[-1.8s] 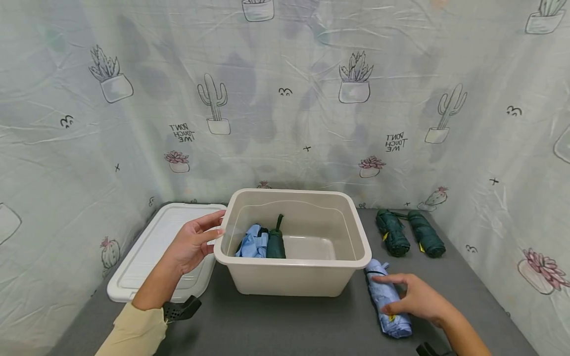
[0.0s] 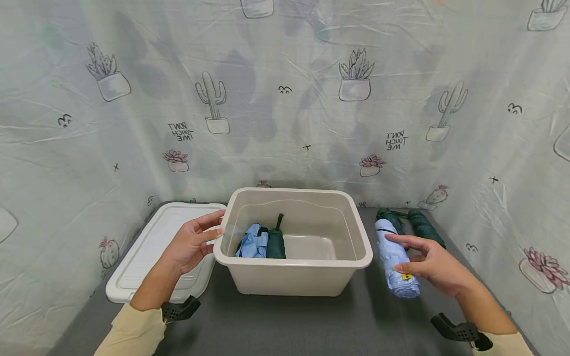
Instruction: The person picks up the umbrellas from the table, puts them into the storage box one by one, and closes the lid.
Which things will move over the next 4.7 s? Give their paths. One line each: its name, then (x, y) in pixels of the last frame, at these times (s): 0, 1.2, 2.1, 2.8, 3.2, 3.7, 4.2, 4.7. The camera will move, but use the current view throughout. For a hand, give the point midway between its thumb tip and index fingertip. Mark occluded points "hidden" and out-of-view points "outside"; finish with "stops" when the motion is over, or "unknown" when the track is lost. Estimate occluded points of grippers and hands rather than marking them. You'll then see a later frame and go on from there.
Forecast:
light blue folded umbrella: (395, 259) (374, 226) (334, 214) (309, 223) (304, 231) (302, 241) (299, 243) (297, 246)
right hand: (390, 254) (366, 218) (326, 206) (298, 218) (292, 226) (290, 240) stops

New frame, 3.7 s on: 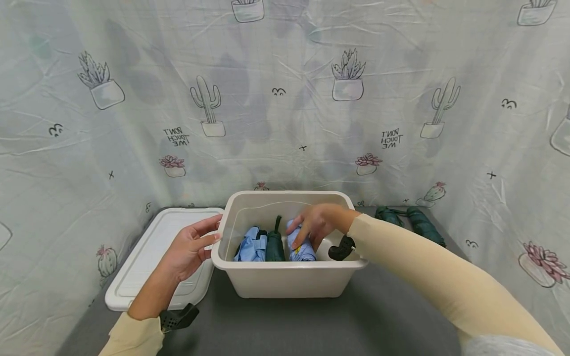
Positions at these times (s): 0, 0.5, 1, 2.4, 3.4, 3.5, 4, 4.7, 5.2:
right hand: (288, 243) (285, 248) (286, 244) (318, 205) (380, 210) (387, 211) (412, 216) (417, 215) (417, 223)

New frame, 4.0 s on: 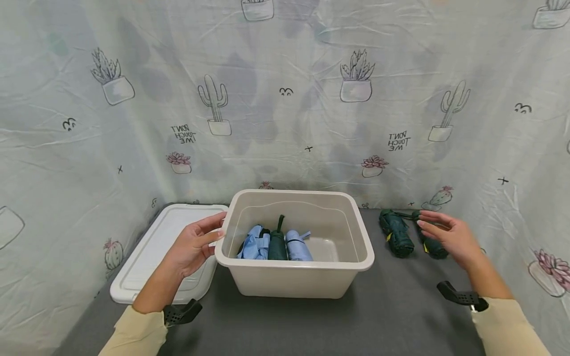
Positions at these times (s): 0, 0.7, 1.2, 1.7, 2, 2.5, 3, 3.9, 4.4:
right hand: (418, 219) (423, 218) (422, 226) (420, 230) stops

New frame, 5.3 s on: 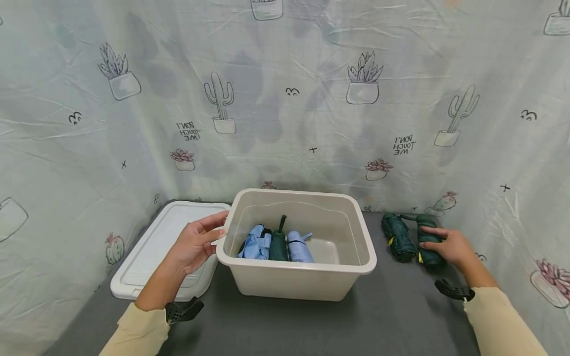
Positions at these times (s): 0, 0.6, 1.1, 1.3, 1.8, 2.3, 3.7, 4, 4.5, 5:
dark green folded umbrella: (429, 241) (427, 240) (417, 238) (411, 237) (401, 230) (391, 223) (331, 225) (325, 229) (319, 237) (311, 246)
right hand: (422, 237) (420, 236) (407, 230) (402, 228) (393, 219) (381, 209) (319, 215) (312, 221) (304, 234) (304, 243)

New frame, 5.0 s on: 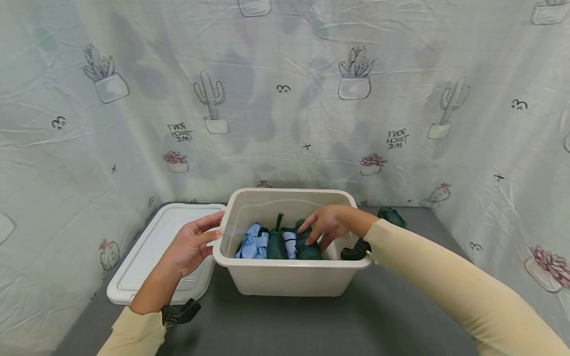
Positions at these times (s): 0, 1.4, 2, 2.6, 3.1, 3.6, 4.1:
right hand: (301, 241) (330, 198) (359, 189) (382, 199) (390, 207) (390, 216) (385, 221)

